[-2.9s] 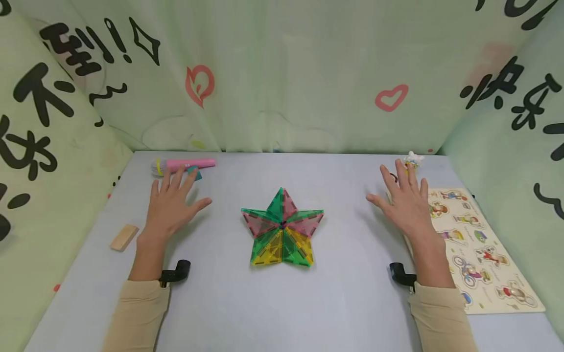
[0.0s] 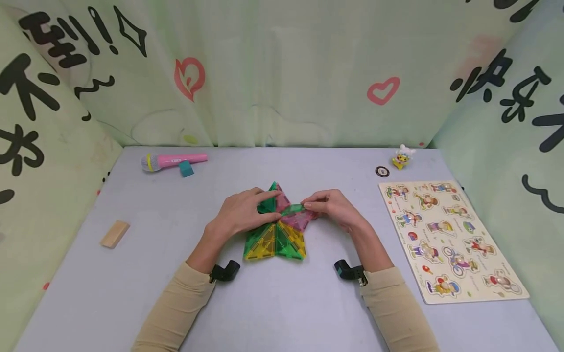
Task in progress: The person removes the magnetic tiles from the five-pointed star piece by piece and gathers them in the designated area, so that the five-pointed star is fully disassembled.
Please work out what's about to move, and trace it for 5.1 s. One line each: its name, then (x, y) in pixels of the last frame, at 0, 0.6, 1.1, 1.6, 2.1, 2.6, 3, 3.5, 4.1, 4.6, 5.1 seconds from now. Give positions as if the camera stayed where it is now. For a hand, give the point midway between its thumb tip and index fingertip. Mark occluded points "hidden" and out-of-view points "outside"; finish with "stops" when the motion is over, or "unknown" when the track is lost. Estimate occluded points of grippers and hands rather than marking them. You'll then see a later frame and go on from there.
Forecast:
green triangular magnetic tile: (294, 208) (294, 209) (293, 207) (295, 204) (300, 194) (313, 177) (318, 169) (317, 167) stops
right hand: (310, 205) (311, 204) (312, 203) (314, 200) (320, 190) (332, 176) (336, 169) (335, 164) (337, 163) (337, 165) (334, 179)

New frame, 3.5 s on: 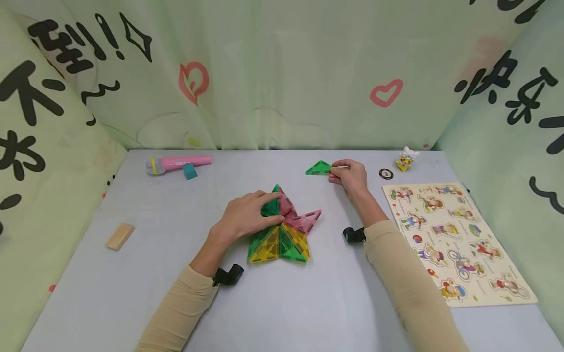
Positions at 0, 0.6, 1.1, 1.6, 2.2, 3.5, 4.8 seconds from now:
pink triangular magnetic tile: (306, 221) (306, 221) (306, 221) (306, 221) (306, 221) (305, 221) (307, 209)
right hand: (338, 166) (340, 166) (340, 168) (337, 181) (323, 204) (321, 213) (325, 201)

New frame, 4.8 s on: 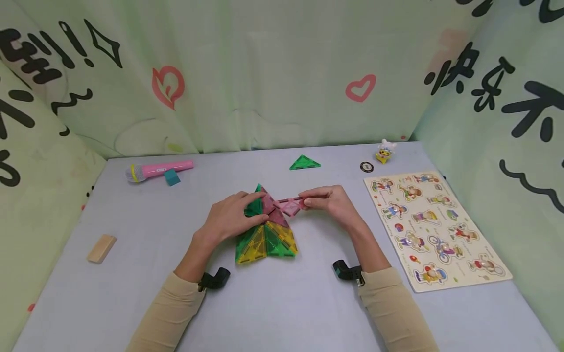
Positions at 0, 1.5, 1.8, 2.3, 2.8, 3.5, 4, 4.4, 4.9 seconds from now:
pink triangular magnetic tile: (290, 206) (304, 179) stops
right hand: (308, 197) (323, 173) (324, 172) (325, 171) (321, 174) (286, 197) (275, 199) (272, 191) (274, 189)

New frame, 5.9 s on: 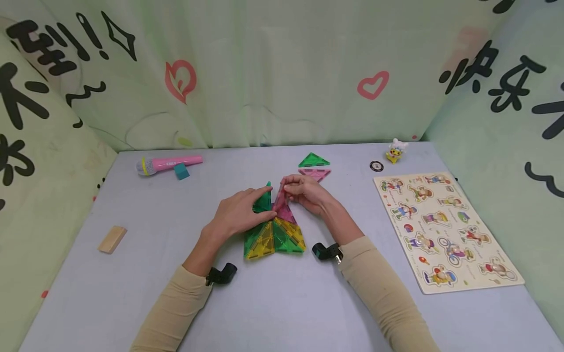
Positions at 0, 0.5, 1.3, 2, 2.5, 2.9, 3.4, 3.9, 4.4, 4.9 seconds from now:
pink triangular magnetic tile: (281, 198) (278, 195) (272, 176) (269, 179) (267, 179) (260, 176) stops
right hand: (291, 185) (293, 182) (294, 170) (288, 173) (285, 175) (275, 184) (266, 188) (268, 186) (273, 181) (273, 182)

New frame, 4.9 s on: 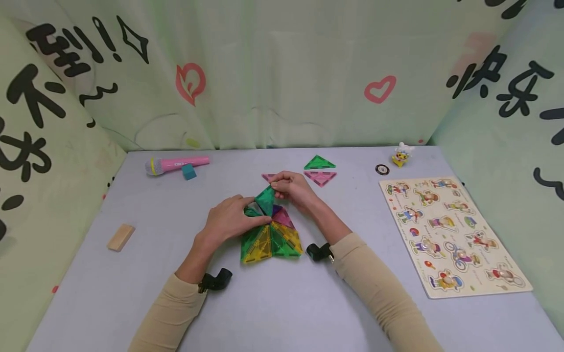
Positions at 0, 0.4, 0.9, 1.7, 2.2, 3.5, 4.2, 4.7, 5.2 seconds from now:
green triangular magnetic tile: (265, 199) (265, 199) (265, 198) (263, 176) (274, 162) stops
right hand: (279, 183) (279, 183) (278, 182) (285, 169) (294, 159) (295, 173) (298, 216) (300, 233) (302, 230)

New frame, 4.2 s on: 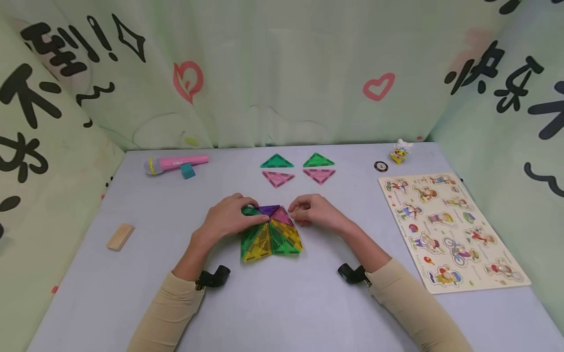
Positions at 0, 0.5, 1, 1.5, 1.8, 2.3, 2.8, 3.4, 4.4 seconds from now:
yellow triangular magnetic tile: (290, 232) (288, 230) (289, 229) (290, 229) (290, 228) (291, 226) (291, 225) (300, 213) (334, 200)
left hand: (271, 212) (271, 212) (274, 211) (282, 216) unknown
right hand: (297, 214) (300, 231) (301, 228) (302, 226) (303, 225) (305, 224) (306, 222) (314, 211) (347, 193)

